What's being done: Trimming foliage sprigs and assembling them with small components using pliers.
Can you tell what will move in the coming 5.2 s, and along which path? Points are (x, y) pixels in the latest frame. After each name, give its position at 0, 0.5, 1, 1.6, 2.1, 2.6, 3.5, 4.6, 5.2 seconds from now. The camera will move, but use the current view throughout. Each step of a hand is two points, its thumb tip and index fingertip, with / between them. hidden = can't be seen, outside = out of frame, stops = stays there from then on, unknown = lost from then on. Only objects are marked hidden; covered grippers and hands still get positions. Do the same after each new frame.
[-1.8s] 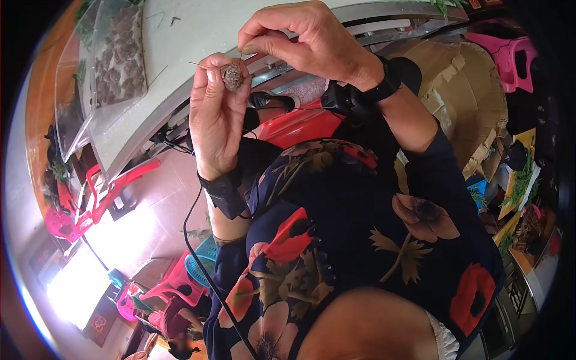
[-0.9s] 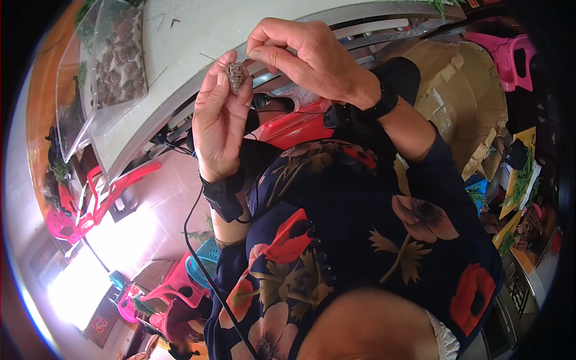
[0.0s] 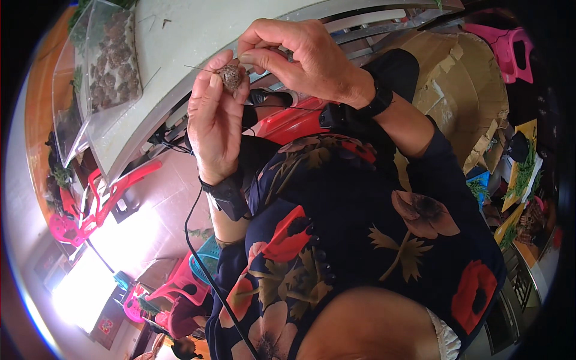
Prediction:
small brown pine cone: (230, 77) (231, 101) (229, 93) (242, 92) (230, 92) (223, 100) (224, 98) (250, 75) hidden
thin metal wire: (205, 69) (230, 81) hidden hidden (231, 69) (222, 84) (225, 87) hidden hidden
left hand: (204, 79)/(224, 57) (204, 88)/(230, 83) (213, 82)/(217, 72) (234, 78)/(250, 82) (220, 81)/(235, 86) (216, 88)/(227, 95) (215, 87)/(228, 86) (253, 74)/(246, 72) (228, 43)/(244, 43)
right hand: (247, 60)/(248, 52) (248, 77)/(247, 71) (246, 54)/(246, 51) (229, 70)/(226, 67) (245, 57)/(233, 45) (230, 61)/(225, 59) (236, 69)/(231, 63) (260, 69)/(258, 58) (255, 33)/(244, 24)

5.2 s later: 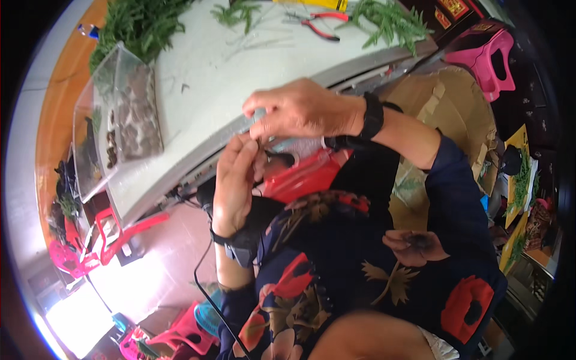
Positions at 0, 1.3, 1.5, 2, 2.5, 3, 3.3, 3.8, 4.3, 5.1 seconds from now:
small brown pine cone: hidden (306, 49) (307, 48) (301, 89) (284, 126) (288, 139) (288, 127) hidden hidden hidden
thin metal wire: hidden (302, 32) (302, 32) hidden hidden hidden (276, 112) hidden hidden hidden
green foliage sprig ring: (236, 15) outside outside (237, 77) (259, 120) (270, 134) (267, 131) (278, 128) (275, 132) (282, 141)
left hand: (252, 141)/(261, 140) (250, 1)/outside outside (206, 100)/(206, 87) (228, 128)/(236, 117) (255, 127)/(248, 120) (252, 128)/(249, 127) (262, 128)/(261, 126) (257, 130)/(265, 127) (254, 133)/(260, 130)
right hand: (267, 136)/(261, 130) (313, 34)/(302, 39) (312, 32)/(302, 38) (308, 65)/(291, 69) (282, 108)/(272, 112) (285, 122)/(276, 125) (286, 112)/(284, 107) (280, 121)/(285, 120) (279, 129)/(280, 127) (281, 137)/(269, 112)

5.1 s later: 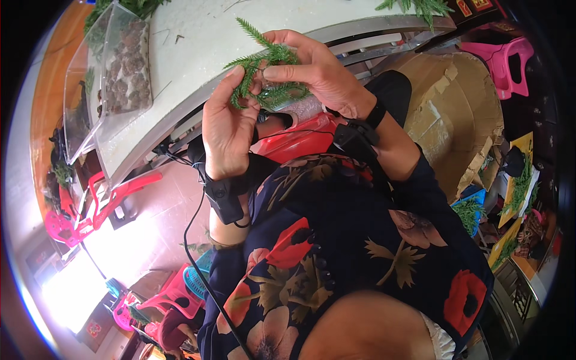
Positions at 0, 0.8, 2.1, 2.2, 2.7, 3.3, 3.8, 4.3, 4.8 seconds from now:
small brown pine cone: hidden hidden (275, 103) (275, 108) (271, 116) (269, 125) (264, 119) (257, 115) (250, 111)
green foliage sprig ring: (267, 76) (267, 84) (274, 105) (274, 111) (273, 117) (280, 130) (271, 122) (274, 117) (277, 101)
left hand: (235, 71)/(245, 68) (259, 74)/(250, 73) (262, 87)/(265, 81) (261, 90)/(266, 84) (274, 98)/(278, 95) (268, 99)/(275, 94) (262, 97)/(266, 94) (274, 91)/(274, 89) (276, 90)/(269, 90)
right hand: (268, 73)/(257, 45) (272, 76)/(266, 66) (275, 75)/(270, 68) (275, 78)/(269, 71) (278, 79)/(270, 75) (283, 85)/(274, 80) (282, 81)/(273, 75) (293, 68)/(286, 66) (290, 63)/(297, 59)

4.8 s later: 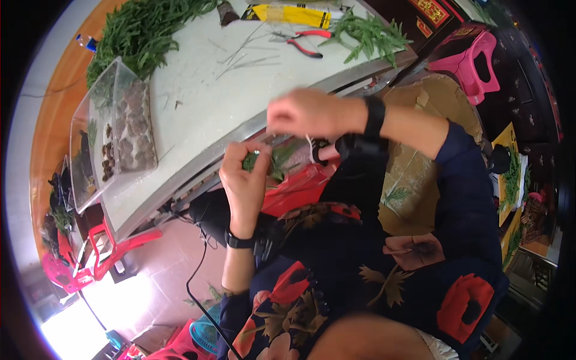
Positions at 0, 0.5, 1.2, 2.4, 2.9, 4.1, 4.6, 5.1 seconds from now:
small brown pine cone: (251, 168) (245, 165) (246, 182) (253, 181) hidden hidden hidden hidden
green foliage sprig ring: (270, 160) (250, 163) (257, 180) (260, 178) (250, 162) (255, 160) (242, 157) (247, 156)
red and black pliers: (302, 40) (297, 51) (266, 132) (265, 140) (271, 139) (260, 140) (259, 144) (265, 145)
left hand: (268, 152)/(264, 152) (238, 148)/(239, 144) (236, 162)/(240, 160) (248, 162)/(254, 156) (241, 147)/(242, 146) (245, 145)/(245, 144) (232, 148)/(233, 145) (235, 148)/(238, 146)
right hand: (277, 131)/(283, 126) (307, 64)/(304, 48) (278, 124)/(261, 116) (282, 143)/(271, 133) (290, 144)/(283, 134) (275, 118)/(270, 109) (276, 148)/(277, 138) (275, 158)/(269, 146)

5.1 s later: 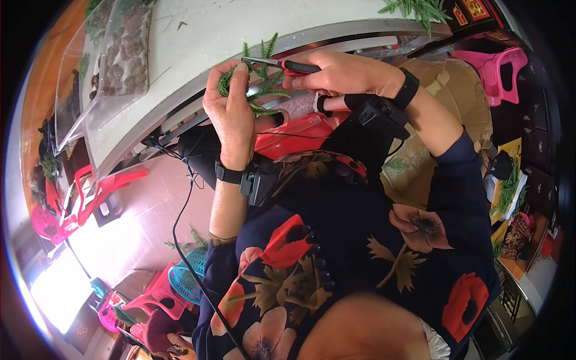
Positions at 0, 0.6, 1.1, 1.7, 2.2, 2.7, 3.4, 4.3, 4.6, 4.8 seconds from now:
green foliage sprig ring: (256, 81) (249, 78) (264, 91) (271, 107) (275, 100) (277, 101) (276, 106) (257, 48) hidden hidden
red and black pliers: (286, 65) (283, 68) (292, 69) (296, 76) (305, 79) (306, 80) (306, 87) (315, 26) hidden hidden
left hand: (240, 68)/(243, 67) (240, 72)/(236, 72) (251, 72)/(254, 70) (260, 78)/(262, 79) (267, 78)/(270, 78) (269, 79)/(271, 79) (263, 85)/(268, 84) (229, 20)/(237, 20) (135, 16)/(133, 21) (146, 21)/(138, 28)
right hand: (294, 87)/(285, 73) (293, 85)/(285, 76) (302, 87)/(290, 72) (305, 95)/(299, 83) (313, 100)/(312, 89) (317, 97)/(313, 84) (311, 105)/(313, 95) (336, 43)/(343, 32) unknown

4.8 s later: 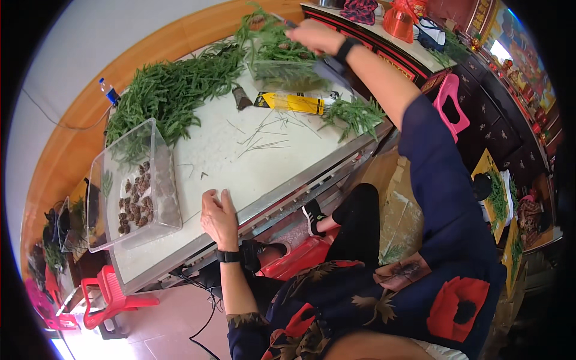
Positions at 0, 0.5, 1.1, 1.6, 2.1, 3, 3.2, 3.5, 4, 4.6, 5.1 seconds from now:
red and black pliers: (288, 23) (284, 112) (294, 133) hidden hidden (308, 138) stops
small brown pine cone: hidden hidden hidden hidden hidden hidden hidden (129, 176) (243, 214) (245, 219) (252, 218)
left hand: (221, 194)/(214, 195) (223, 197)/(216, 200) (229, 190)/(224, 193) (230, 190)/(224, 194) (213, 200)/(205, 201) (145, 189)/(144, 182) (132, 183)/(133, 176) (136, 184)/(125, 170) (251, 219)/(236, 209) (254, 222)/(237, 214) (259, 223)/(246, 211)
right hand: (287, 35)/(304, 46) (280, 127)/(287, 114) (287, 143)/(291, 130) (271, 126)/(272, 126) (265, 119)/(266, 116) (273, 152)/(270, 149) (270, 153)/(266, 150) (280, 169)/(275, 165) (266, 214)/(265, 212) (265, 220)/(265, 217) (271, 216)/(271, 215)

